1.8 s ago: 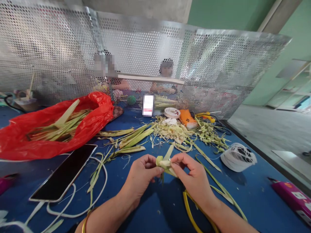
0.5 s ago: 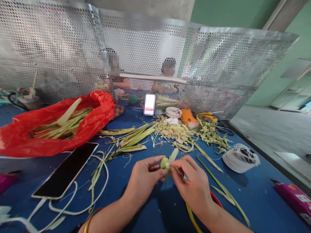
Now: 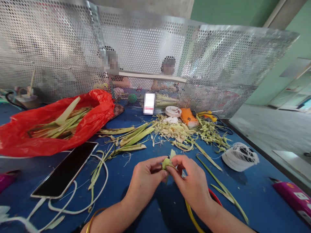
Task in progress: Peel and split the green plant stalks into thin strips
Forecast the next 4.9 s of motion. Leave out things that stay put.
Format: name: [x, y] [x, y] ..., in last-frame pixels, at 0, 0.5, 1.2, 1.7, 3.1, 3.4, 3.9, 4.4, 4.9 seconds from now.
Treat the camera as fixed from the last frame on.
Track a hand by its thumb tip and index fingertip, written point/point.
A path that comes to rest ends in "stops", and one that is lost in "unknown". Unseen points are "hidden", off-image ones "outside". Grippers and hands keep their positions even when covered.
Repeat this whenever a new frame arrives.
pale green knotted leaf strips: [167, 164] [180, 183] [186, 199] [183, 191] [160, 156] [159, 156] [163, 161] [161, 160] [167, 160]
left hand: [171, 173]/[172, 158] [176, 188]/[188, 178] [191, 211]/[196, 189] [186, 204]/[196, 192] [165, 162]/[167, 153] [164, 161]/[163, 151] [164, 164]/[163, 152] [162, 161]/[160, 149] [160, 153]/[159, 157]
right hand: [169, 167]/[170, 165] [176, 159]/[173, 173] [179, 150]/[178, 160] [180, 149]/[178, 157] [156, 177]/[154, 180] [155, 184]/[159, 194] [159, 178]/[163, 191] [170, 172]/[168, 169] [172, 165]/[170, 169]

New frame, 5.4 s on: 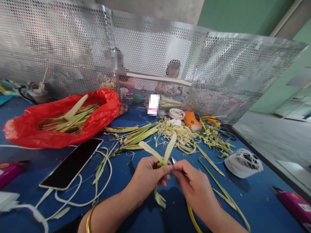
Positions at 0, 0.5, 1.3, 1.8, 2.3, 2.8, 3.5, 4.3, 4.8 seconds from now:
pale green knotted leaf strips: [163, 163] [164, 163] [171, 177] [174, 183] [176, 188] [171, 177] [166, 170] [164, 160] [169, 162]
left hand: [174, 164]/[172, 167] [171, 160]/[171, 166] [178, 180]/[180, 188] [181, 181]/[184, 197] [181, 196]/[180, 215] [177, 166]/[181, 182] [174, 161]/[176, 174] [170, 158]/[171, 162] [175, 166]/[176, 159]
right hand: [175, 170]/[173, 175] [179, 169]/[179, 176] [176, 162]/[175, 168] [170, 170]/[173, 184] [172, 170]/[175, 178] [184, 155]/[180, 153] [176, 161]/[174, 165] [184, 164]/[179, 159] [164, 174]/[164, 190]

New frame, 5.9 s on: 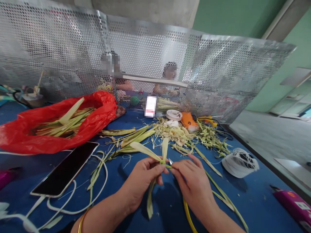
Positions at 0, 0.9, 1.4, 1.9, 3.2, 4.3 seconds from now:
pale green knotted leaf strips: [163, 164] [166, 175] [165, 175] [168, 178] [165, 165] [174, 192]
left hand: [167, 165]/[168, 163] [177, 176]/[174, 184] [176, 176]/[171, 184] [174, 188]/[168, 200] [168, 169]/[168, 162] [180, 195]/[174, 208]
right hand: [175, 168]/[170, 170] [168, 170]/[168, 175] [182, 160]/[185, 173] [167, 174]/[169, 181] [179, 158]/[175, 159] [173, 167]/[171, 174]

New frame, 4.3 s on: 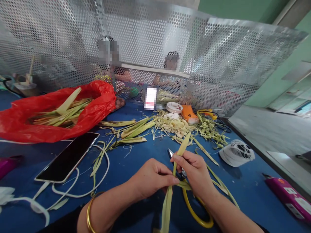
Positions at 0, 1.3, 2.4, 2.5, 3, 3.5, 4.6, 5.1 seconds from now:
pale green knotted leaf strips: [173, 178] [166, 159] [162, 156] [164, 156] [170, 176] [164, 167] [160, 156] [165, 157]
left hand: [180, 180]/[174, 192] [172, 155]/[172, 159] [167, 157]/[166, 156] [168, 157]/[168, 159] [174, 175]/[171, 191] [165, 160]/[165, 174] [168, 153]/[167, 153] [172, 159]/[172, 157]
right hand: [173, 156]/[171, 162] [177, 156]/[176, 162] [170, 166]/[169, 174] [176, 159]/[171, 158] [171, 160]/[170, 163] [174, 180]/[169, 180] [166, 173]/[153, 167] [170, 165]/[166, 170]

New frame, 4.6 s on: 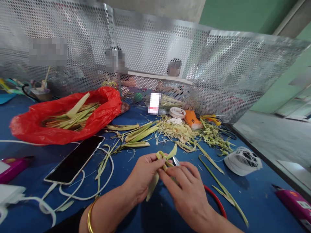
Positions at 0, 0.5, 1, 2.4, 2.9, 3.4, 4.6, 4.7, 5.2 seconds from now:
pale green knotted leaf strips: [164, 161] [169, 162] [168, 163] [171, 166] [169, 162] [165, 160] [168, 161] stops
left hand: [172, 158]/[171, 158] [176, 164]/[176, 163] [176, 169]/[175, 163] [175, 174]/[177, 173] [176, 167]/[175, 167] [171, 163]/[169, 158] [171, 166]/[170, 165] stops
right hand: [170, 179]/[157, 172] [174, 170]/[170, 176] [171, 163]/[172, 165] [176, 166]/[174, 167] [175, 161]/[176, 167] [186, 170]/[179, 166] [176, 165]/[174, 170] [176, 166]/[174, 171] [177, 160]/[177, 170]

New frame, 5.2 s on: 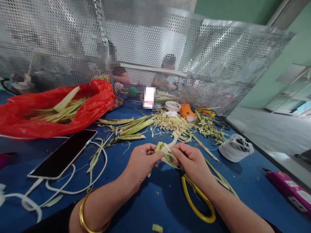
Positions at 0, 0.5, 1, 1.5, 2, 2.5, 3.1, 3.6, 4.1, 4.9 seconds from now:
right hand: [171, 149]/[172, 159] [170, 151]/[171, 160] [169, 154]/[169, 162] [170, 149]/[170, 157] [171, 150]/[170, 154] [171, 151]/[169, 153] [169, 158]/[166, 151] [171, 154]/[165, 153] [172, 153]/[167, 152] [170, 154]/[169, 156]

